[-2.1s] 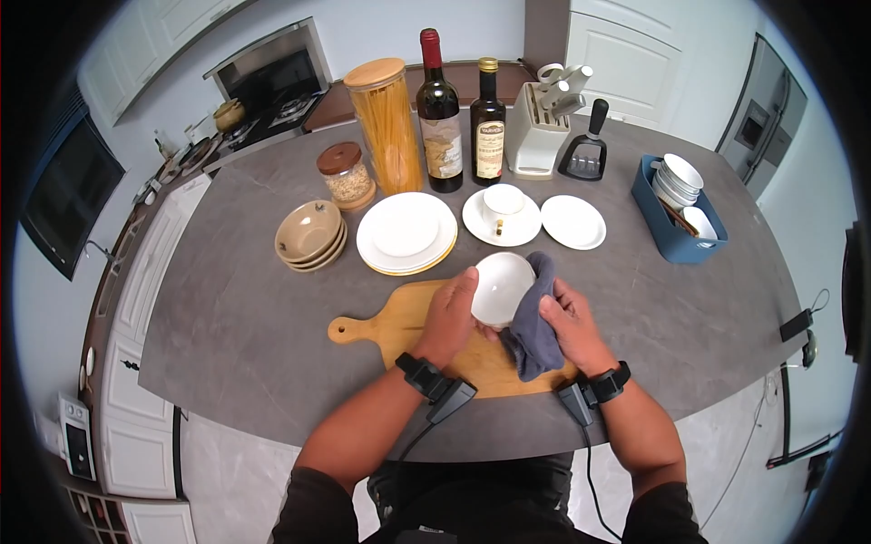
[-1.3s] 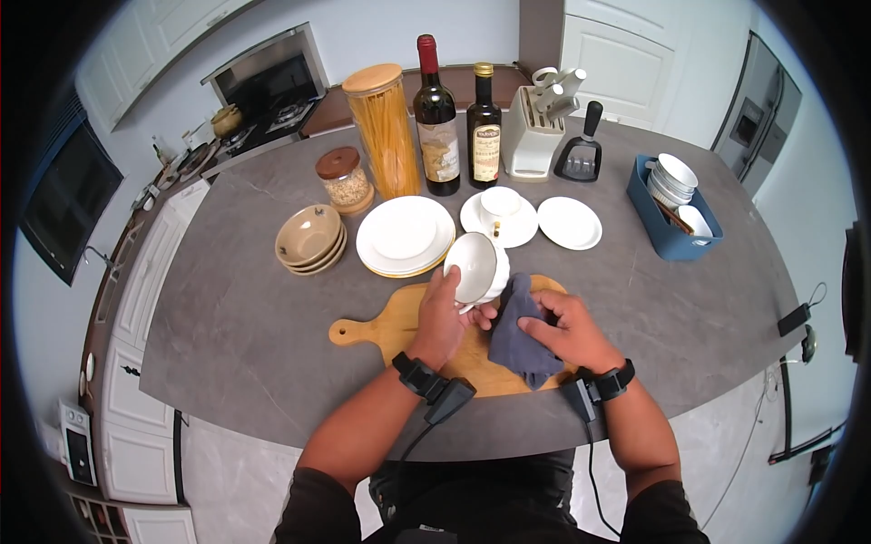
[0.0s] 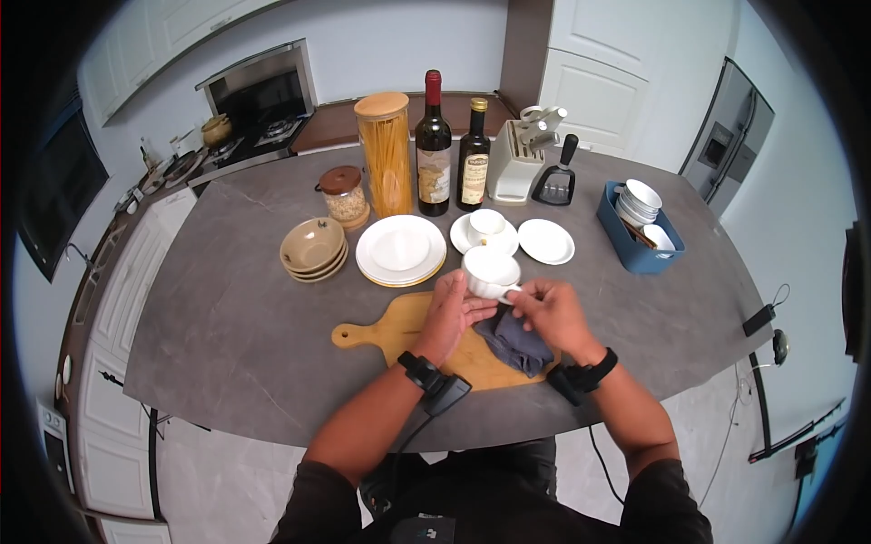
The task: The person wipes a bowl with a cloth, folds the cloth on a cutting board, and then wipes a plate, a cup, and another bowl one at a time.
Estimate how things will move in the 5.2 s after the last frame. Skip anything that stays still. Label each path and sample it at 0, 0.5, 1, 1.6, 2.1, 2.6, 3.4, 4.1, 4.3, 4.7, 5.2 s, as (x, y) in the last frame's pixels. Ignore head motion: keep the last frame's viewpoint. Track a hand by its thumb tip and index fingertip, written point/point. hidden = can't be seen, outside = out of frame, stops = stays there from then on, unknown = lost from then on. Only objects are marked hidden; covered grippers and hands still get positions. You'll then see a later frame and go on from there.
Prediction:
white teacup: (491, 273) (566, 233) (548, 232) stops
white bowl with grey floral pattern: (642, 196) (642, 196) (642, 196) (642, 196) (642, 196) (642, 196) (642, 196) (641, 191) (639, 190) (644, 182) (544, 286)
left hand: (457, 273)/(474, 270) (475, 285)/(486, 294) (481, 287)/(489, 295) (483, 289)/(490, 296) (484, 291)/(490, 297) (485, 292)/(491, 297) (483, 293)/(489, 296) (482, 294)/(489, 296) (481, 296)/(489, 295) (481, 294)/(489, 296) (471, 289)/(486, 283)
right hand: (512, 294)/(517, 305) (574, 250)/(579, 261) (557, 251)/(562, 262) (561, 255)/(569, 261) (560, 260)/(570, 262) (557, 264)/(561, 263) (606, 231)/(607, 235) (654, 207)/(655, 203) (645, 210)/(646, 208) (649, 192)/(653, 194) (558, 320)/(563, 309)

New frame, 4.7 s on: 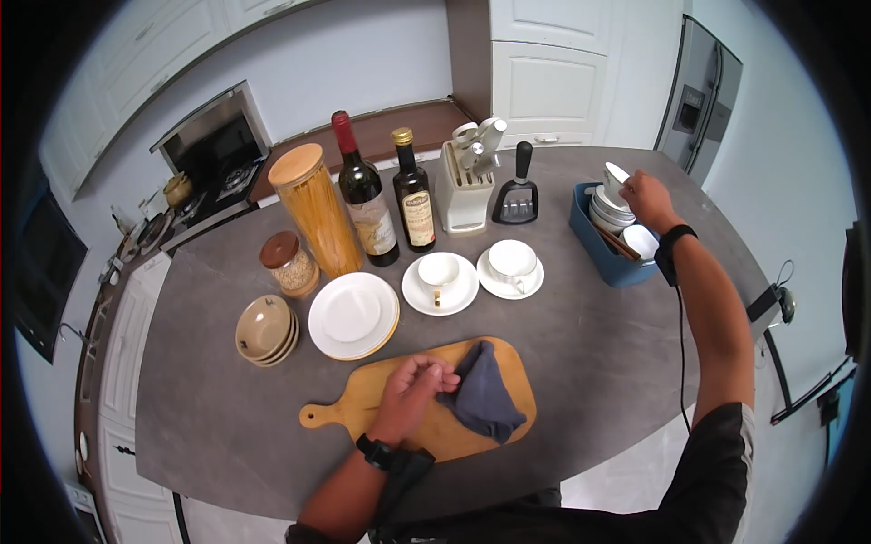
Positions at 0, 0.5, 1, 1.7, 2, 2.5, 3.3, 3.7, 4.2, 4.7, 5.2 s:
blue-grey cloth: (485, 394) (485, 394) (485, 394) (488, 382) (438, 372) (461, 412) (455, 421) (471, 392) (454, 412) (447, 391) (446, 413)
white bowl with grey floral pattern: (616, 182) (492, 366) (432, 379) (424, 370) (426, 377) (438, 378) (436, 377) (426, 385) (433, 380) (429, 375) (425, 368)
left hand: (433, 367)/(444, 365) (415, 372)/(438, 353) (407, 383)/(426, 352) (402, 369)/(411, 343) (411, 375)/(418, 346) (432, 386)/(428, 349) (430, 387)/(429, 351) (429, 388)/(429, 351) (423, 389)/(427, 353) (423, 383)/(427, 356) (417, 380)/(422, 351)
right hand: (623, 194)/(628, 195) (511, 407)/(516, 396) (426, 441)/(429, 426) (491, 365)/(484, 356) (448, 402)/(437, 377) (452, 426)/(444, 412) (447, 441)/(436, 415) (469, 369)/(455, 360) (452, 429)/(434, 410) (450, 415)/(419, 402) (435, 417)/(427, 400)

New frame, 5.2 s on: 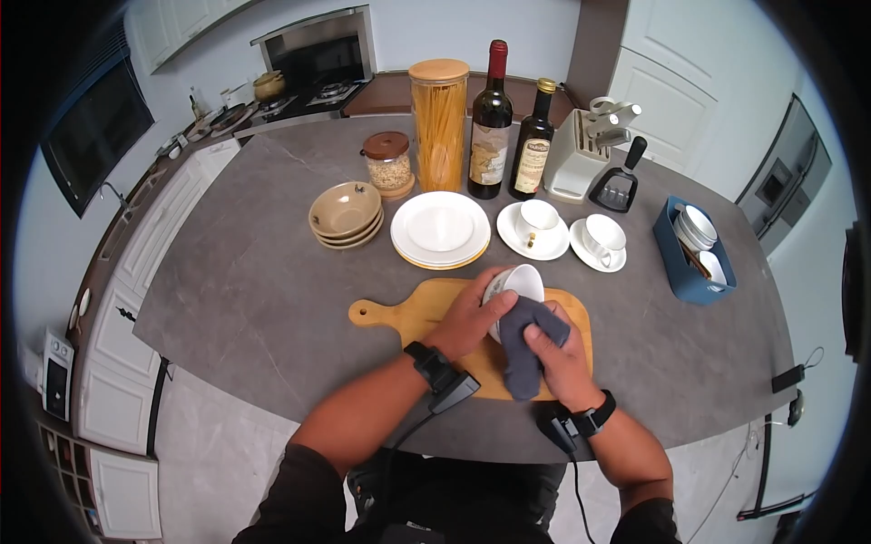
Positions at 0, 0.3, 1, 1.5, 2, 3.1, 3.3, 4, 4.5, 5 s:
blue-grey cloth: (525, 340) (509, 349) (517, 350) (527, 345) (525, 346) (548, 329) (588, 311) (572, 322) (594, 303) (592, 306)
white bowl with grey floral pattern: (513, 292) (511, 290) (515, 289) (515, 287) (512, 284) (506, 293) (535, 308) (541, 327) stops
left hand: (513, 293)/(518, 273) (501, 276)/(510, 268) (521, 304)/(510, 258) (516, 295)/(511, 258) (520, 301)/(508, 254) (497, 275)/(500, 260) (501, 274)/(522, 283) (537, 327)/(522, 328) (532, 316)/(520, 325) (536, 320)/(519, 323)
right hand: (523, 333)/(517, 317) (510, 364)/(514, 347) (514, 359)/(521, 345) (519, 358)/(528, 343) (519, 352)/(527, 339) (539, 343)/(549, 320) (588, 314)/(581, 285) (571, 329)/(576, 308) (590, 306)/(586, 288) (589, 307)/(580, 292)

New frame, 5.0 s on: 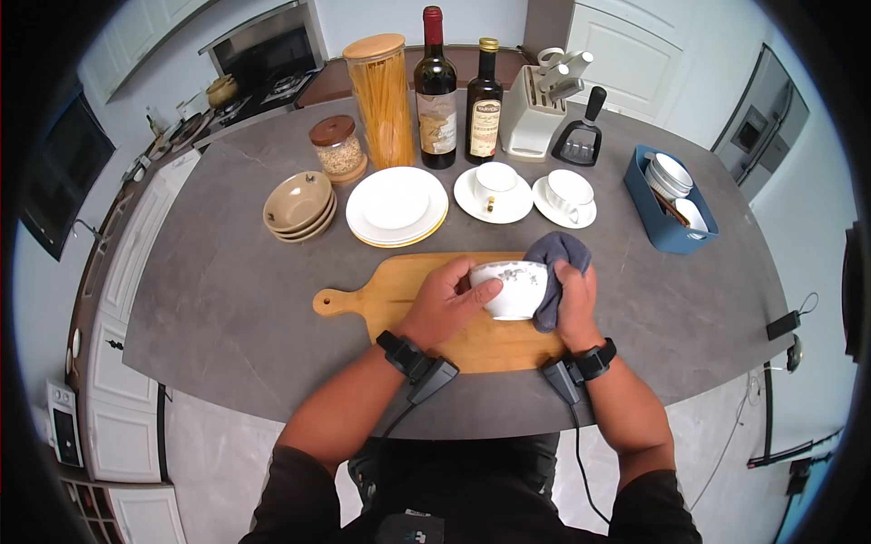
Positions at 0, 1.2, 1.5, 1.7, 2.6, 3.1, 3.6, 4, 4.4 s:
blue-grey cloth: (558, 265) (545, 275) (553, 261) (533, 285) (550, 264) (549, 263) (548, 264) (541, 272) (550, 265)
left hand: (499, 287)/(483, 292) (505, 304)/(485, 292) (505, 302)/(486, 289) (506, 308)/(486, 292) (497, 292)/(485, 288) (491, 292)/(484, 288) (494, 293)/(484, 290) (495, 295)/(483, 290) (493, 287)/(491, 284)
right hand: (554, 266)/(543, 252) (540, 282)/(541, 265) (556, 262)/(550, 246) (534, 283)/(537, 266) (553, 266)/(549, 246) (552, 265)/(549, 248) (549, 266)/(549, 251) (529, 280)/(543, 261) (541, 265)/(547, 252)

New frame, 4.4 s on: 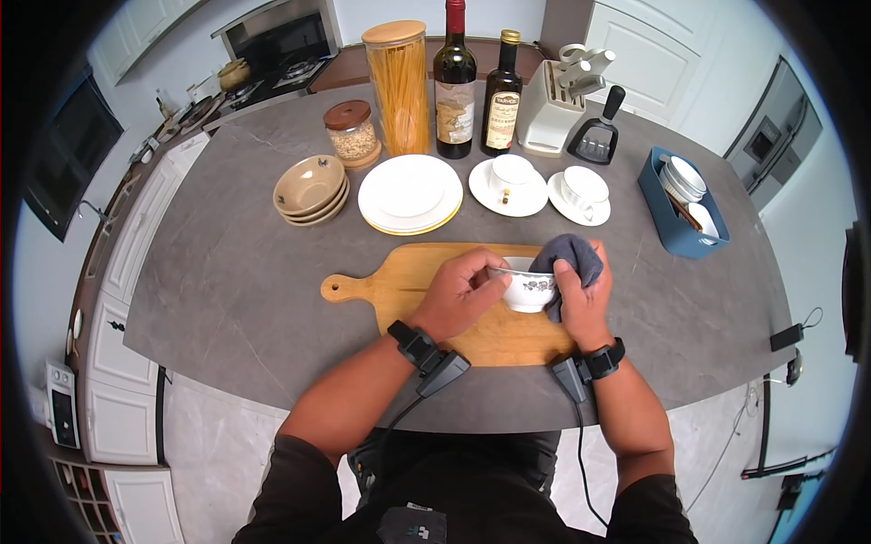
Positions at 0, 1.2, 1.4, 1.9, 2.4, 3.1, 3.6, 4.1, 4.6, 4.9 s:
right hand: (557, 260)/(563, 248) (564, 250)/(566, 247) (577, 243)/(564, 246) (579, 243)/(559, 245) (573, 253)/(566, 249) (586, 234)/(566, 244) (579, 240)/(564, 246) (568, 249)/(562, 250) (571, 243)/(560, 247) (571, 243)/(560, 246)

